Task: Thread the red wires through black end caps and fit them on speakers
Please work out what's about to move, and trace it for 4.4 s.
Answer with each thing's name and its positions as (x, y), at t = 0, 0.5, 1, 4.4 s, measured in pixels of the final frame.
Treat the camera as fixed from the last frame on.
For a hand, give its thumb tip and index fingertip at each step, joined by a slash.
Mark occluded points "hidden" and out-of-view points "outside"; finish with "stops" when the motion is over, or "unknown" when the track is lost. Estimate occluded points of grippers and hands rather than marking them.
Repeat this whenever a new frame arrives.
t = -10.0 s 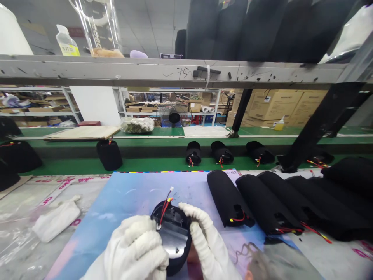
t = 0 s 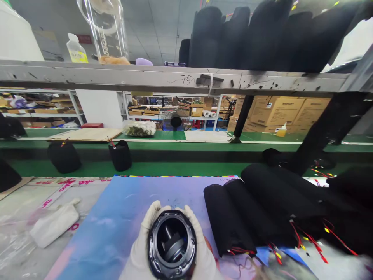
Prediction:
black fabric-covered speaker with red wires: (172, 245) (173, 254) (175, 248) (157, 229)
left hand: (178, 247)/(153, 204) (170, 254)/(166, 220) (151, 230)/(162, 216) unknown
right hand: (186, 217)/(176, 207) (190, 230)/(177, 217) (189, 219)/(175, 213) (150, 254)/(155, 247)

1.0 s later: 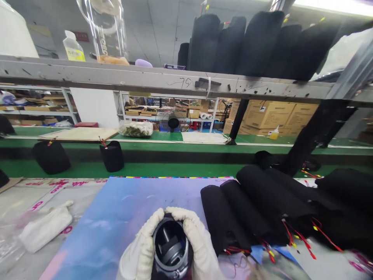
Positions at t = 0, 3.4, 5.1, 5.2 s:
black fabric-covered speaker with red wires: (171, 248) (151, 227) (152, 244) (164, 247)
right hand: (187, 219)/(172, 213) (148, 254)/(152, 247) (175, 246)/(168, 247) (204, 230)/(200, 219)

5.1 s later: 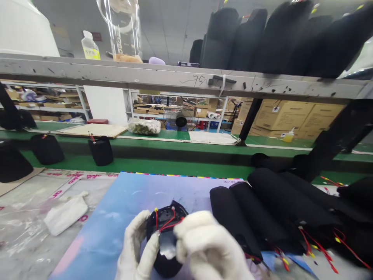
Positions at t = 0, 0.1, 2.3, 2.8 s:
black fabric-covered speaker with red wires: (168, 240) (174, 244) (179, 248) (179, 249)
right hand: (190, 244)/(184, 244) (217, 230)/(215, 220) outside/(192, 261) (205, 265)/(202, 260)

